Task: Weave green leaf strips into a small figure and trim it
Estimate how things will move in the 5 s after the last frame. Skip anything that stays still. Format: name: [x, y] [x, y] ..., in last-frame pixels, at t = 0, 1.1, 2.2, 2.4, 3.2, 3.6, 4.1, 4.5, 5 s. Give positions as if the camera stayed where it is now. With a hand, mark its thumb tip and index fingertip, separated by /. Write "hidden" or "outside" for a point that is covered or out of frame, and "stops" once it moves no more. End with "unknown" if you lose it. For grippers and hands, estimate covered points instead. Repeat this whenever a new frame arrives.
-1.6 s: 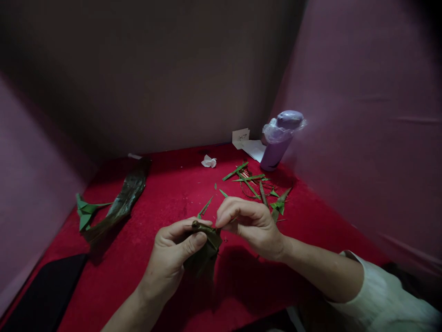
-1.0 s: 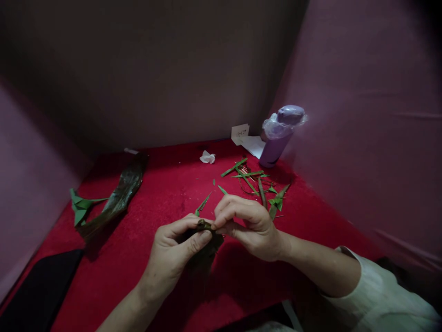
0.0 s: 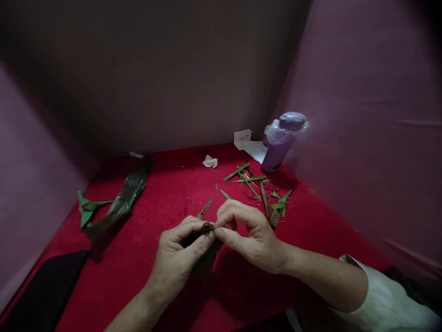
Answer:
left hand: [213, 235]/[216, 233] [214, 237]/[218, 228] [214, 238]/[221, 229] [216, 238]/[223, 230] [215, 239]/[221, 230] [219, 242]/[223, 233] [209, 233]/[215, 228] [210, 231]/[213, 225] [208, 230]/[212, 224]
right hand: [218, 231]/[220, 236] [219, 231]/[219, 236] [221, 236]/[219, 238] [223, 233]/[221, 234] [220, 241]/[220, 234] [223, 237]/[214, 240] [221, 236]/[215, 240] [212, 260]/[214, 250] [219, 229]/[218, 232]

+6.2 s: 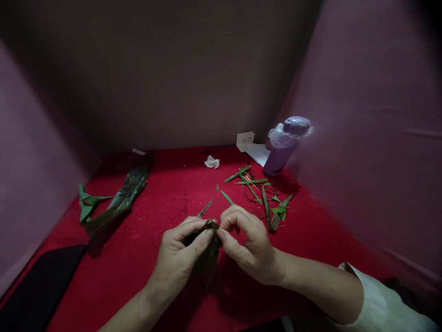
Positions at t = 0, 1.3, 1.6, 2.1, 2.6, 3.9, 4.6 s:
woven green leaf figure: [208, 245] [206, 243] [206, 242] [210, 244] [216, 255] [216, 254] [205, 241]
left hand: [213, 232]/[218, 229] [212, 236]/[212, 225] [210, 241]/[214, 224] [212, 239]/[217, 230] [219, 241]/[218, 236] [218, 242]/[217, 227] [205, 228]/[203, 220]
right hand: [223, 232]/[226, 240] [220, 231]/[222, 227] [220, 231]/[222, 229] [221, 221]/[214, 222] [222, 232]/[219, 235] [221, 224]/[219, 229] [215, 233]/[217, 229]

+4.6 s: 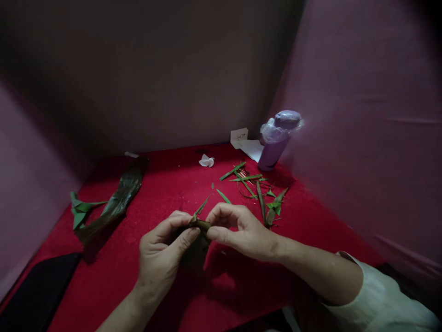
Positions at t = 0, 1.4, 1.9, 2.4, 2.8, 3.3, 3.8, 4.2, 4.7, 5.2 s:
woven green leaf figure: [198, 242] [201, 245] [203, 245] [196, 240] [186, 236] [197, 238] [196, 239] [194, 238] [182, 229] [180, 228]
left hand: [198, 228]/[195, 221] [207, 233]/[208, 232] [204, 230]/[204, 228] [197, 221]/[191, 216] [189, 215]/[188, 217] [196, 222]/[188, 219] [196, 222]/[190, 219] [194, 220]/[188, 218] [177, 212]/[171, 208] [176, 211]/[166, 209]
right hand: [207, 232]/[210, 228] [209, 228]/[216, 234] [211, 227]/[216, 232] [216, 209]/[214, 221] [215, 223]/[214, 235] [209, 230]/[212, 236] [208, 227]/[214, 231] [207, 227]/[214, 230] [214, 271]/[215, 260] [210, 246]/[208, 244]

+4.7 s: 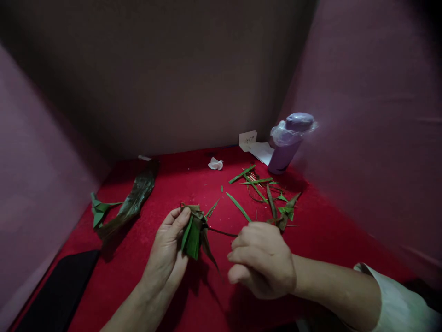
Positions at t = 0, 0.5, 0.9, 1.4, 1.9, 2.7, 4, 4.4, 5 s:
woven green leaf figure: [195, 231] [193, 230] [199, 233] [200, 235] [199, 233] [202, 238] [202, 241] stops
left hand: [190, 214]/[184, 210] [189, 213]/[180, 211] [196, 216]/[188, 213] [198, 216]/[189, 214] [197, 213]/[190, 212] [197, 219]/[192, 218] [193, 225]/[190, 219] stops
right hand: [229, 274]/[229, 263] [224, 249]/[221, 247] [220, 231]/[217, 238] [219, 237]/[219, 244] [218, 235]/[220, 242] [214, 238]/[221, 248] [217, 245]/[221, 257] [217, 246]/[223, 260] [214, 248]/[211, 254]

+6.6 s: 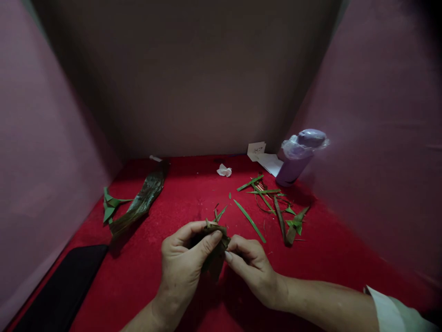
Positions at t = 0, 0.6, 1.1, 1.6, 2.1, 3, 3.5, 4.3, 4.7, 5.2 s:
woven green leaf figure: [215, 246] [219, 249] [218, 246] [222, 243] [222, 249] [228, 260] [230, 264] [235, 274] [242, 277] [241, 280]
left hand: [221, 233]/[216, 227] [221, 237]/[219, 230] [221, 233]/[217, 228] [225, 238]/[224, 223] [223, 233]/[225, 227] [222, 231]/[224, 221] [230, 238]/[232, 230] [228, 242]/[235, 239] [224, 244]/[235, 247] [234, 244]/[234, 245]
right hand: [226, 254]/[225, 265] [225, 256]/[223, 266] [222, 254]/[225, 264] [229, 238]/[227, 239] [229, 246]/[228, 249] [232, 238]/[231, 247] [239, 234]/[236, 231] [243, 235]/[242, 241] [244, 239]/[243, 245] [244, 246]/[241, 249]

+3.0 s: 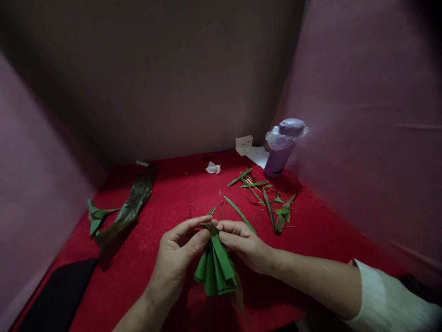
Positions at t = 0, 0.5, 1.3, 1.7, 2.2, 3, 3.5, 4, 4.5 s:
woven green leaf figure: [215, 258] [216, 262] [220, 271] [227, 274] [226, 276] [239, 274] [231, 244] stops
left hand: [207, 230]/[210, 220] [216, 236]/[217, 228] [214, 240]/[219, 237] [210, 243]/[220, 245] [219, 241]/[218, 243] [222, 248]/[222, 246] [213, 234]/[214, 235] [214, 238]/[215, 239] [214, 234]/[216, 239]
right hand: [218, 235]/[219, 244] [224, 231]/[220, 229] [227, 232]/[227, 238] [229, 235]/[228, 241] [228, 243]/[225, 246] [226, 240]/[224, 242] [219, 253]/[224, 244] [222, 250]/[223, 251] [222, 248]/[224, 247]

